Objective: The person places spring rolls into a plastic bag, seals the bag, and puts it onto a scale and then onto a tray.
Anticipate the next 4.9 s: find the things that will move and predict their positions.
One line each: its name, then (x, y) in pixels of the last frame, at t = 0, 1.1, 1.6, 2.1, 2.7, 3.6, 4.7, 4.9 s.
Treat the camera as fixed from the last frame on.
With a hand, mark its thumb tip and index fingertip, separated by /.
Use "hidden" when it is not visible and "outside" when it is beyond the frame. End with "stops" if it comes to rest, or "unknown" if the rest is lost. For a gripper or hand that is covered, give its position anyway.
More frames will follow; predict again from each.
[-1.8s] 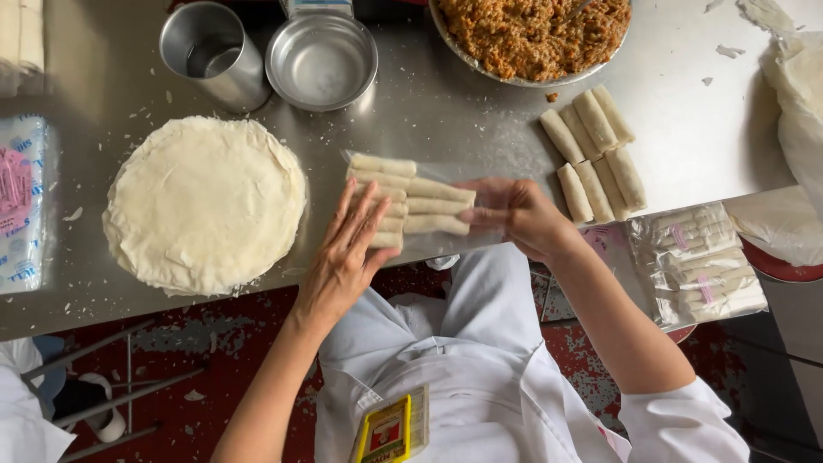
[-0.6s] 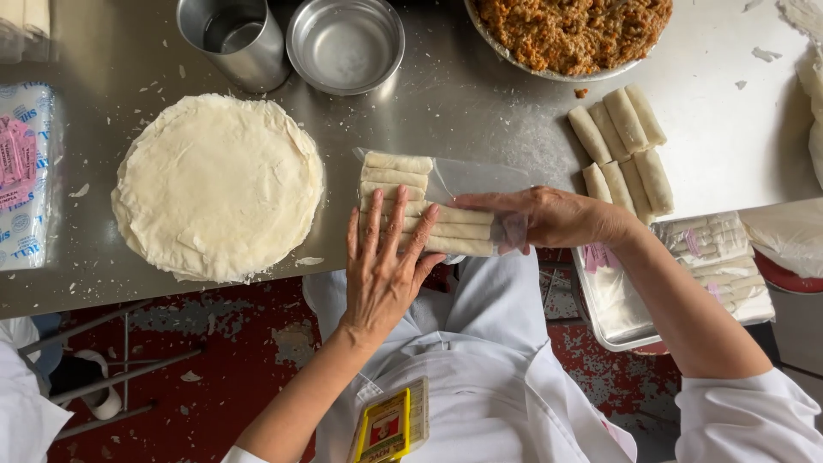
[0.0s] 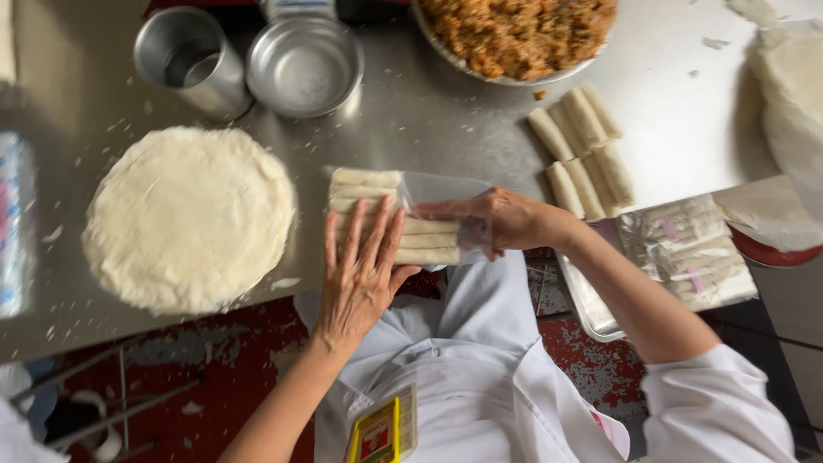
spring roll: (584, 188) (583, 178) (631, 163) (503, 207) (506, 219) (471, 205) (460, 221) (465, 231)
spring roll: (564, 190) (564, 190) (564, 190) (567, 179) (520, 211) (489, 199) (478, 219) (480, 229)
left hand: (422, 265)/(402, 209) (546, 239)/(575, 196) (599, 188)/(595, 150) (512, 207)/(499, 168) (522, 230)/(520, 185) (483, 187)/(486, 185) (485, 236)/(462, 201) (493, 246)/(466, 208)
right hand: (460, 240)/(422, 209) (587, 205)/(588, 199) (629, 189)/(645, 159) (570, 194)/(578, 164) (521, 228)/(534, 197) (487, 200)/(496, 158) (488, 242)/(494, 205) (491, 252)/(499, 217)

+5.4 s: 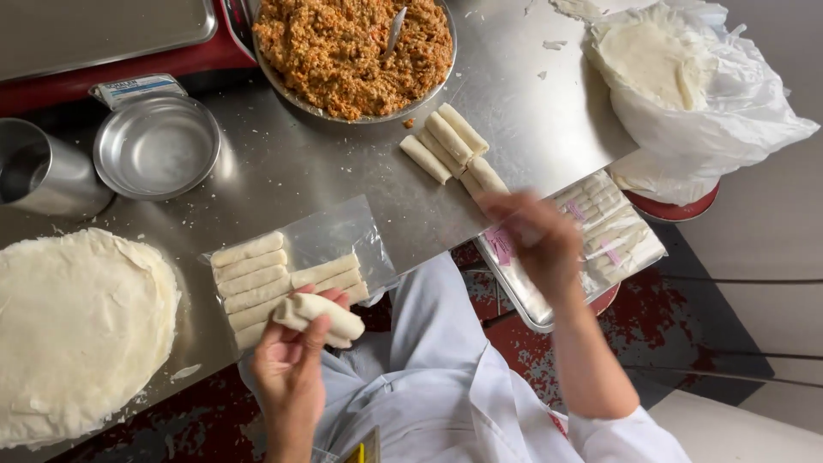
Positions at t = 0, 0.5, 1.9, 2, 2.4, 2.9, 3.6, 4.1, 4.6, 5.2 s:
clear plastic bag of spring rolls: (296, 273) (296, 273) (296, 273) (296, 273) (296, 273) (296, 273) (293, 271) (299, 282) (299, 280) (308, 285)
spring roll: (306, 324) (324, 320) (314, 306) (320, 313) (318, 317) (327, 340) (447, 266) (379, 227) (346, 252) (333, 264)
spring roll: (328, 315) (344, 309) (329, 296) (335, 304) (332, 305) (329, 326) (446, 253) (378, 210) (346, 238) (326, 250)
spring roll: (490, 179) (519, 170) (347, 285) (353, 290) (345, 291) (334, 307) (446, 237) (385, 192) (353, 222) (323, 237)
left hand: (328, 319)/(320, 288) (333, 312)/(336, 283) (334, 301)/(309, 261) (333, 303)/(309, 260) (336, 306)/(315, 261) (310, 338)/(283, 298) (366, 251)/(380, 249) (364, 213)/(356, 216) (369, 188)/(364, 192) (369, 203)/(359, 207)
right hand: (483, 227)/(474, 213) (522, 176)/(513, 146) (344, 295)/(329, 260) (346, 291)/(335, 260) (341, 301)/(326, 270) (360, 331)/(350, 289) (471, 254)/(457, 224) (398, 213)/(386, 185) (369, 236)/(367, 208) (366, 254)/(349, 228)

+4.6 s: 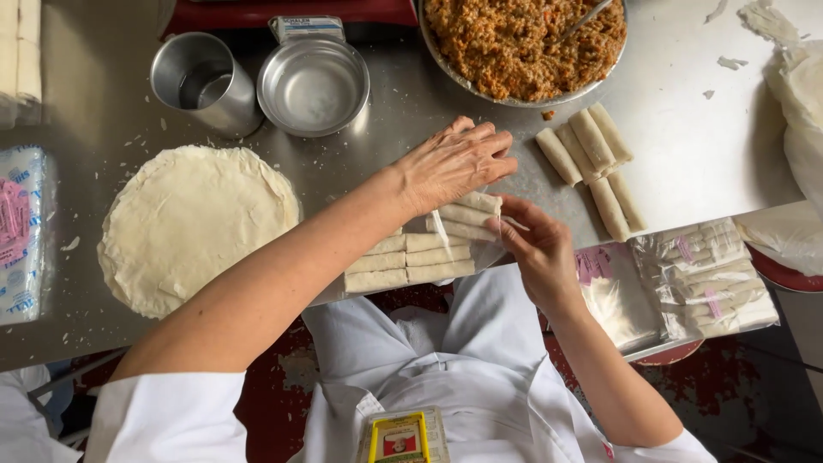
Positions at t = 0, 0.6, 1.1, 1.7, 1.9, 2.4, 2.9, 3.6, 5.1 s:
clear plastic bag of spring rolls: (409, 244) (421, 253) (427, 250) (416, 240) (415, 244) (412, 243) (411, 243) (423, 254) outside
spring roll: (463, 230) (447, 238) (452, 231) hidden hidden hidden hidden hidden hidden
spring roll: (467, 216) (444, 223) (446, 216) hidden hidden hidden hidden hidden hidden
spring roll: (477, 202) (443, 210) (448, 203) hidden hidden hidden hidden hidden hidden
left hand: (498, 172)/(492, 175) (499, 187)/(488, 189) (500, 177)/(490, 179) (410, 198)/(414, 203) (416, 196)/(404, 216) (409, 198)/(409, 212) (441, 264)/(417, 210) (491, 195)/(487, 207) (405, 219)/(362, 184)
right hand: (492, 220)/(494, 192) (483, 237)/(471, 207) (494, 221)/(494, 185) (498, 243)/(497, 200) (515, 230)/(507, 205) (475, 227)/(478, 233) (505, 239)/(485, 208) (501, 277)/(518, 219) outside

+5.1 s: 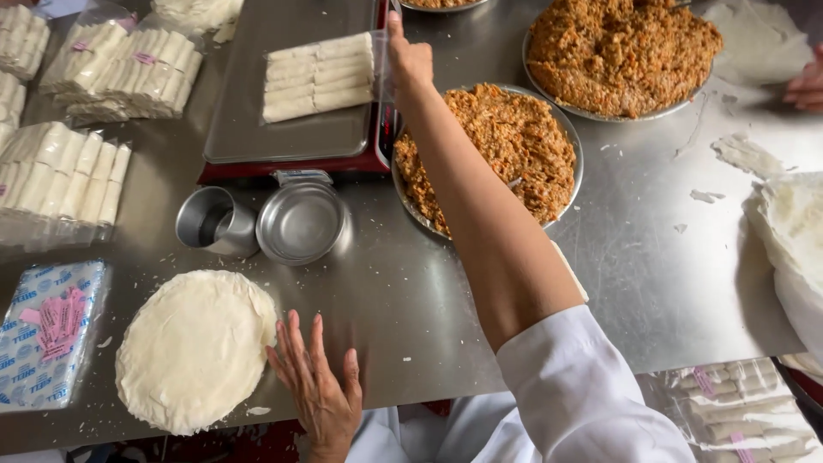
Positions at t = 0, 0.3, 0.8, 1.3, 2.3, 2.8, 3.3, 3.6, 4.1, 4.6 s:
clear plastic bag of spring rolls: (321, 77) (321, 77) (309, 78) (293, 79) (288, 75) (294, 368) (360, 362) stops
left hand: (351, 351)/(316, 317) (355, 349)/(320, 317) (356, 348)/(323, 314) (358, 350)/(321, 316) (363, 347)/(329, 309) (347, 411)/(263, 352) (407, 418)/(382, 377) (384, 376)/(367, 337) (399, 400)/(381, 349) (314, 369)/(294, 323)
right hand: (392, 11)/(401, 53) (383, 22)/(386, 63) (353, 61)/(356, 64) (324, 71)/(338, 18) (302, 36)/(302, 44) (260, 301)/(261, 329) (441, 362)/(444, 322) (424, 393)/(445, 323) (422, 383)/(438, 323) (437, 350)/(443, 306)

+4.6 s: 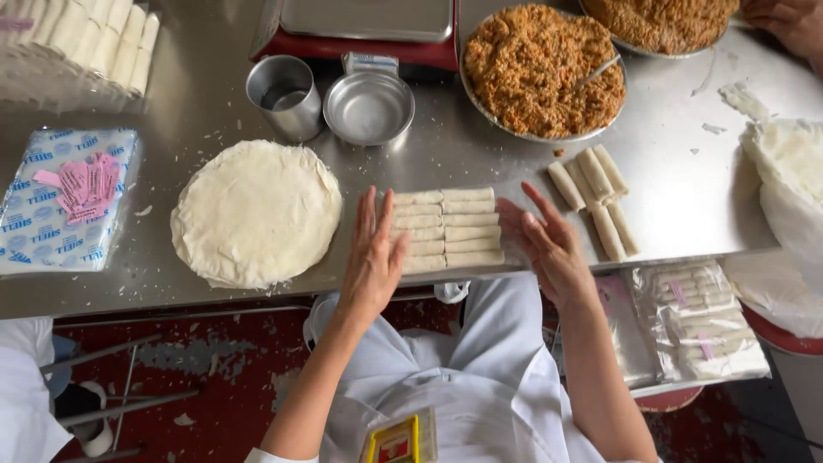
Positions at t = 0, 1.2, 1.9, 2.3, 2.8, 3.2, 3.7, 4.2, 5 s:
pair of spring rolls: (615, 231) (615, 231) (615, 231) (615, 231) (615, 231) (615, 231) (615, 231) (629, 216) (640, 219)
stack of spring rolls: (588, 177) (588, 177) (588, 177) (588, 177) (591, 175) (643, 168) stops
left hand: (406, 232)/(389, 189) (485, 275)/(486, 229) (474, 308)/(462, 247) (411, 291)/(402, 250) (573, 198)/(551, 170) (631, 194)/(610, 154) (599, 279)/(609, 251) (478, 345)/(495, 326) (454, 355)/(469, 336)
right hand: (527, 216)/(527, 184) (525, 227)/(522, 193) (646, 211)/(651, 192) (608, 176)/(640, 137) (581, 191)/(610, 148) (629, 177)/(663, 151) (680, 243)/(677, 220) (629, 229)/(651, 204) (579, 158)/(568, 151)

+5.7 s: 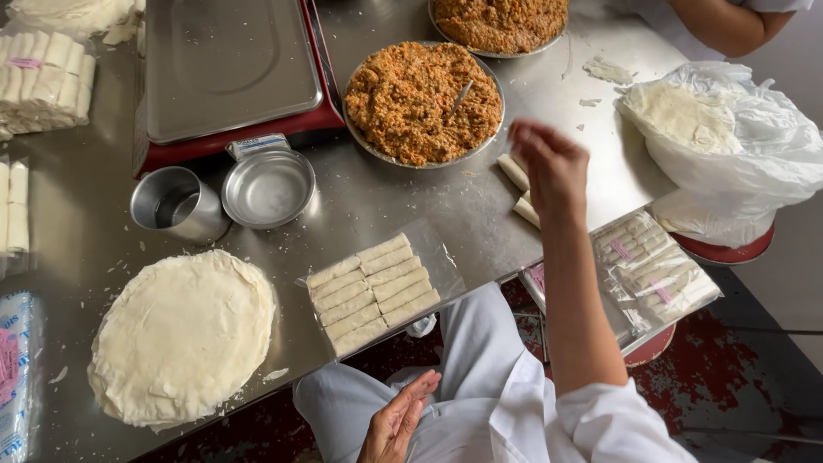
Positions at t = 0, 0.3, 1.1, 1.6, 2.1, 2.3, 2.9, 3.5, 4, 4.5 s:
pair of spring rolls: (529, 210) (529, 210) (529, 210) (529, 210) (529, 210) (529, 210) (529, 210) (529, 210) (518, 217) (510, 190)
stack of spring rolls: (516, 170) (516, 170) (516, 170) (516, 170) (516, 170) (516, 170) (516, 170) (516, 170) (516, 170) (540, 165)
small lump of orange filling: (514, 129) (478, 73) hidden hidden hidden hidden hidden hidden hidden hidden
left hand: (419, 403)/(431, 374) (421, 406)/(433, 376) (423, 402)/(436, 374) (422, 408)/(433, 378) (395, 413)/(403, 377) (375, 413)/(382, 371) (404, 307)/(368, 266) (425, 294)/(403, 253) (506, 258)/(505, 220) (502, 206)/(488, 176)
right hand: (521, 135)/(518, 123) (483, 81)/(477, 74) (462, 183)/(455, 172) (481, 183)/(468, 150) (499, 185)/(471, 151) (490, 183)/(471, 172) (444, 255)/(441, 213) (442, 252)/(432, 212) (520, 231)/(534, 187) (549, 161)/(562, 135)

